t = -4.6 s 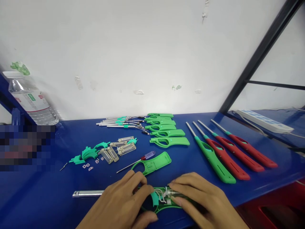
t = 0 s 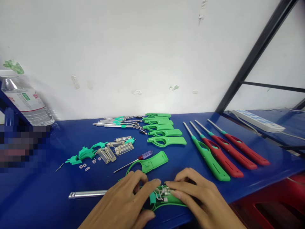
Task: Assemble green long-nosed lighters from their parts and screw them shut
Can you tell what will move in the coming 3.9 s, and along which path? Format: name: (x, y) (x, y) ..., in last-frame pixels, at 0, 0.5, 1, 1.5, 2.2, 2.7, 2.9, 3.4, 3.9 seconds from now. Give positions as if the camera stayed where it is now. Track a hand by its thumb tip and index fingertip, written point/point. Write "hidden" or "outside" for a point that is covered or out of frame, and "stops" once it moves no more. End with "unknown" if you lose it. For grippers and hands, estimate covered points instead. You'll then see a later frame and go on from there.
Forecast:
green long-nosed lighter body: (158, 197) (158, 197) (153, 196) (147, 196) (151, 195) stops
green lighter cover half: (150, 163) (150, 163) (150, 164) (148, 171) (150, 171) (152, 173) (152, 173) (155, 164) (152, 160)
right hand: (172, 189)/(161, 187) (173, 188)/(163, 181) (168, 165)/(160, 157) (171, 182)/(161, 166) (166, 189)/(160, 166) (166, 175)/(165, 172) (168, 168)/(166, 171) (172, 154)/(171, 164) (168, 155)/(164, 158)

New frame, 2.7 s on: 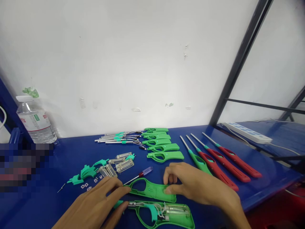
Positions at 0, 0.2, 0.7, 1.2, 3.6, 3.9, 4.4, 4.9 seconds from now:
green lighter cover half: (153, 190) (154, 190) (156, 180) (154, 175) (162, 210) stops
right hand: (167, 192)/(166, 189) (169, 184)/(166, 188) (172, 169)/(171, 179) (167, 170)/(164, 174) (175, 225)/(163, 202) outside/(163, 202) (179, 228)/(166, 205) (175, 222)/(172, 216)

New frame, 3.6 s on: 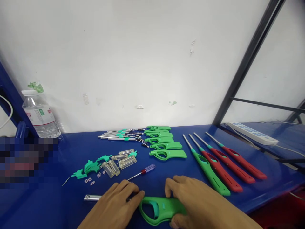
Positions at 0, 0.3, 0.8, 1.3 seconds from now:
left hand: (119, 208)/(145, 195) (118, 206)/(148, 193) (121, 204)/(148, 193) (124, 203)/(148, 193)
right hand: (177, 222)/(165, 200) (179, 227)/(165, 200) (181, 225)/(168, 203) (177, 219)/(174, 213)

